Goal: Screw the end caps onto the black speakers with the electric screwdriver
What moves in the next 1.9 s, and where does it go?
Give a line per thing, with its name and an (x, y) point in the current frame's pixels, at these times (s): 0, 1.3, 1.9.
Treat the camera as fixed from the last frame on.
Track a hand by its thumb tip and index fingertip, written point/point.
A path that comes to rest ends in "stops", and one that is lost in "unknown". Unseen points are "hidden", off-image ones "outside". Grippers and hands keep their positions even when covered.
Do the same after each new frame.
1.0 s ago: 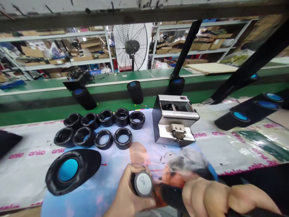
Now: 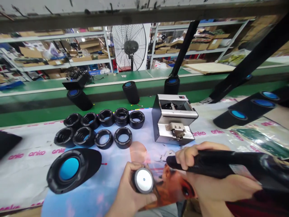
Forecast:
black electric screwdriver: (228, 166) (220, 158) (238, 156)
right hand: outside/(199, 148) (273, 180)/(195, 145) outside/(219, 144)

